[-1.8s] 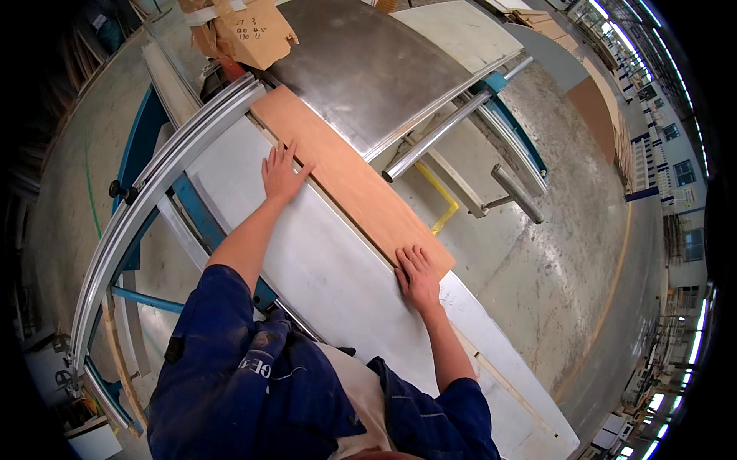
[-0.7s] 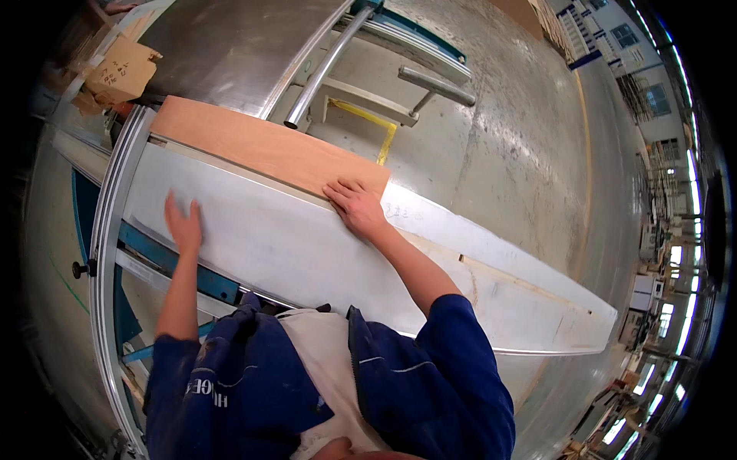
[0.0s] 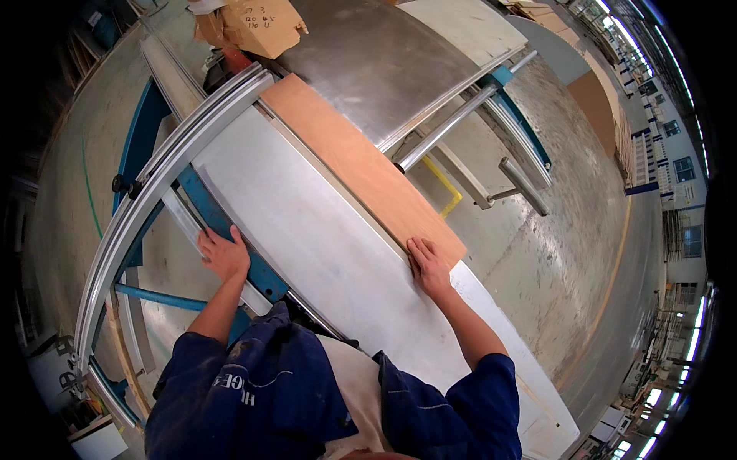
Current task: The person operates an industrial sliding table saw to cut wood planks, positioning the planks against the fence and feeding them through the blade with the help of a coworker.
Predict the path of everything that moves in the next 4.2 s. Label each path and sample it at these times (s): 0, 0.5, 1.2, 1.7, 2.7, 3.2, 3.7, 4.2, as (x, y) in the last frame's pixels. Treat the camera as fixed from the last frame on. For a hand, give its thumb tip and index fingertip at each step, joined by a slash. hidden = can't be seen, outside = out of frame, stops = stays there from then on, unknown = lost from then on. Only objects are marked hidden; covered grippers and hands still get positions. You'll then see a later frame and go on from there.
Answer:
long reddish-brown wood plank: (360, 163) (354, 159) (326, 133) (306, 130) (273, 115) (264, 104) (265, 104) (257, 95)
sliding saw table with crosscut fence and blue frame: (351, 264) (352, 258) (339, 242) (315, 232) (281, 195) (266, 176) (263, 170) (255, 157)
left hand: (233, 228)/(206, 229) (229, 221)/(203, 223) (217, 240)/(199, 248) (203, 233)/(190, 246) (186, 204)/(175, 219) (179, 185)/(169, 199) (180, 176)/(173, 191) (179, 164)/(173, 179)
right hand: (411, 258)/(410, 242) (404, 247)/(403, 230) (378, 210)/(373, 193) (351, 195)/(346, 179) (310, 162)/(306, 149) (293, 144)/(288, 132) (290, 138)/(284, 127) (283, 129)/(279, 117)

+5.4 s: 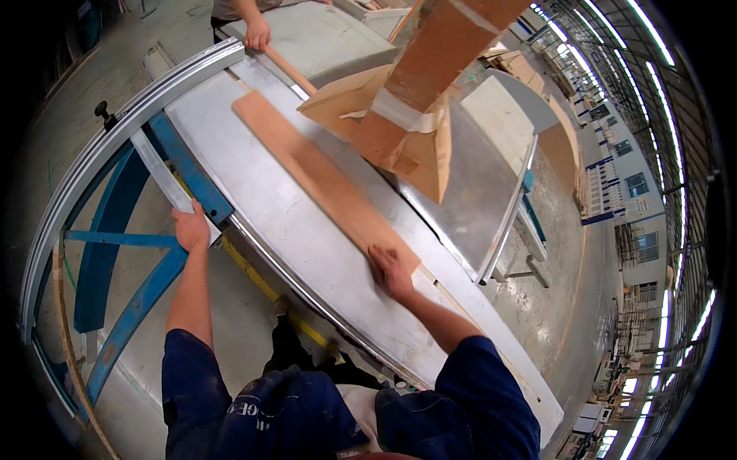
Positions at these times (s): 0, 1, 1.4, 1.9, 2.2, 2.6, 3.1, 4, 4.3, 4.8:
long reddish-brown wood plank: (322, 181) (418, 325) (438, 336) (451, 328) (458, 320) (466, 301) (460, 282) stops
sliding saw table with crosscut fence and blue frame: (317, 230) (390, 302) (423, 326) (443, 357) stops
left hand: (194, 200)/(173, 211) (231, 262)/(205, 268) (288, 312)/(261, 305) (406, 306)/(399, 282) (422, 300)/(416, 277) (439, 286)/(430, 263) (432, 263)/(418, 239) (430, 263)/(417, 240) (434, 265)/(420, 241) (436, 265)/(423, 242)
right hand: (374, 265)/(370, 248) (458, 384)/(476, 373) (469, 388)/(487, 379) (473, 378)/(489, 370) (480, 370)/(496, 362) (491, 356)/(505, 346) (488, 340)/(502, 330) (498, 345)/(497, 352) stops

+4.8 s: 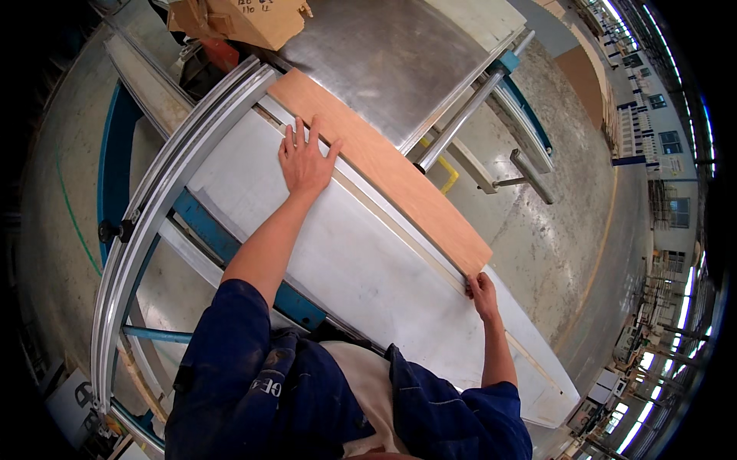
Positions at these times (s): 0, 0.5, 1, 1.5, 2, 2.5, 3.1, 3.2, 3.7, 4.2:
long reddish-brown wood plank: (382, 164) (382, 165) (377, 162) (395, 175) (388, 175) (384, 169) (399, 172) (390, 172) (404, 185) (411, 193)
sliding saw table with crosscut fence and blue frame: (400, 278) (400, 278) (384, 270) (367, 272) (365, 264) (365, 256) (367, 247) stops
left hand: (339, 143)/(316, 117) (224, 219)/(196, 212) (209, 251)/(201, 263) (205, 247)/(209, 259) (202, 244)/(193, 262) (202, 245)/(193, 262) (245, 276)/(221, 281) (248, 281)/(225, 285) (247, 281)/(224, 286) (241, 277)/(220, 284)
right hand: (470, 275)/(472, 284) (467, 273)/(468, 285) (463, 269)/(467, 282) (461, 267)/(464, 281) (459, 264)/(463, 277) (457, 257)/(463, 271) (457, 253)/(463, 266) (456, 253)/(462, 266) stops

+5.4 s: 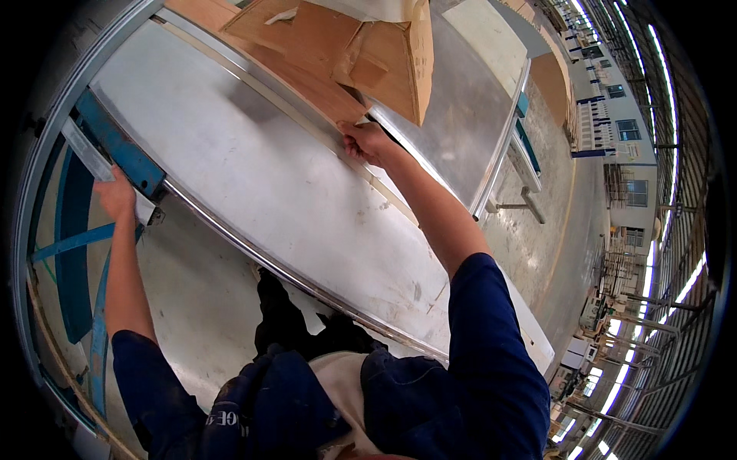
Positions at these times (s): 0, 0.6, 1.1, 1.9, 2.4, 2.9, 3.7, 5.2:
long reddish-brown wood plank: (272, 60) (258, 73) (283, 97) (377, 238) (413, 270) (421, 246) (434, 187) (432, 195)
sliding saw table with crosscut fence and blue frame: (248, 147) (260, 156) (288, 155) (372, 232) (416, 272) (428, 281) (434, 281) (431, 275)
left hand: (116, 164)/(99, 181) (116, 166)/(103, 183) (127, 158)/(110, 175) (166, 199)/(157, 215) (245, 265)/(229, 277) (322, 310)/(287, 319) (307, 314)/(285, 316) (309, 316)/(288, 318)
right hand: (338, 123)/(347, 137) (310, 163)/(333, 155) (358, 205)/(379, 178) (435, 320)/(460, 302) (458, 331)/(478, 316) (471, 320)/(487, 301) (485, 272)/(499, 250) (486, 281)/(497, 259)

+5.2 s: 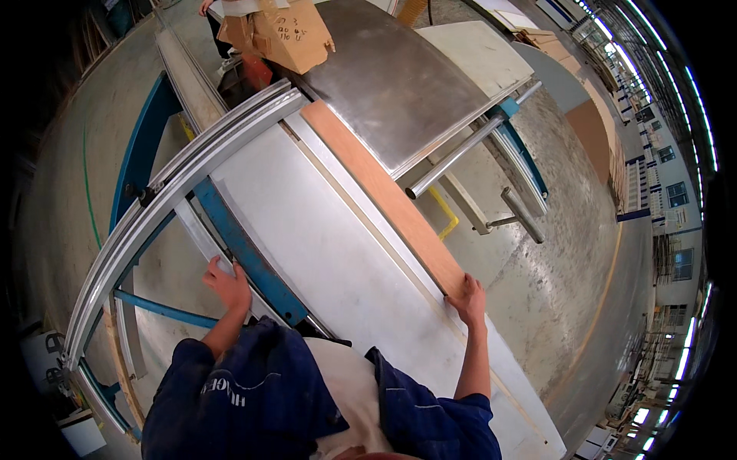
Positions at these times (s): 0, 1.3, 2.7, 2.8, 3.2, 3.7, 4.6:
sliding saw table with crosscut fence and blue frame: (382, 282) (379, 297) (379, 297) (379, 297) (379, 297) (380, 290) (367, 282)
left hand: (235, 267)/(215, 257) (356, 165)/(333, 141) (356, 163)/(333, 138) (354, 164)/(332, 138) (356, 163)/(333, 136) (353, 163)/(331, 137) (227, 261)/(220, 271)
right hand: (448, 299)/(466, 275) (458, 295)/(456, 300) (458, 293)/(456, 303) (458, 294)/(456, 302) (460, 293)/(457, 306) (460, 291)/(459, 303) (452, 285)/(450, 296)

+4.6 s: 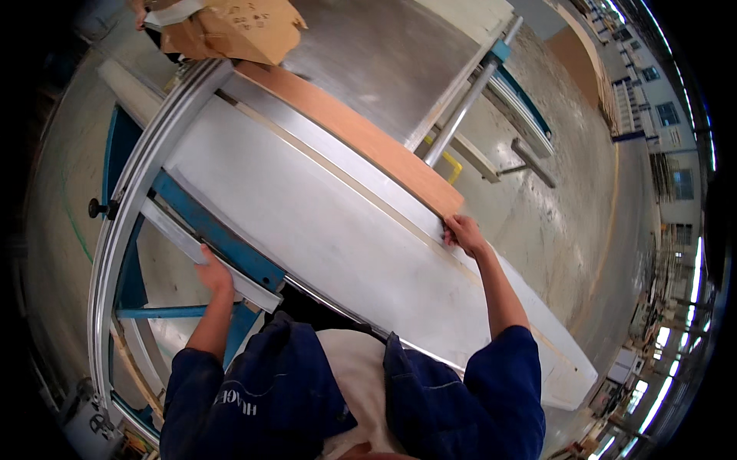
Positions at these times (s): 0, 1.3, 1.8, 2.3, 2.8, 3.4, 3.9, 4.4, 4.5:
long reddish-brown wood plank: (354, 129) (365, 138) (366, 138) (372, 128) (380, 134) (381, 145) stops
sliding saw table with crosscut fence and blue frame: (357, 232) (351, 229) (350, 229) (355, 220) (347, 211) (337, 216) stops
left hand: (204, 244)/(203, 257) (205, 240)/(201, 255) (205, 240)/(202, 255) (207, 237)/(204, 253) (200, 235)/(197, 252) (193, 233)/(190, 251) stops
right hand: (446, 216)/(446, 229) (442, 212)/(444, 226) (443, 209)/(443, 222) (449, 205)/(449, 216) (443, 203)/(443, 215) stops

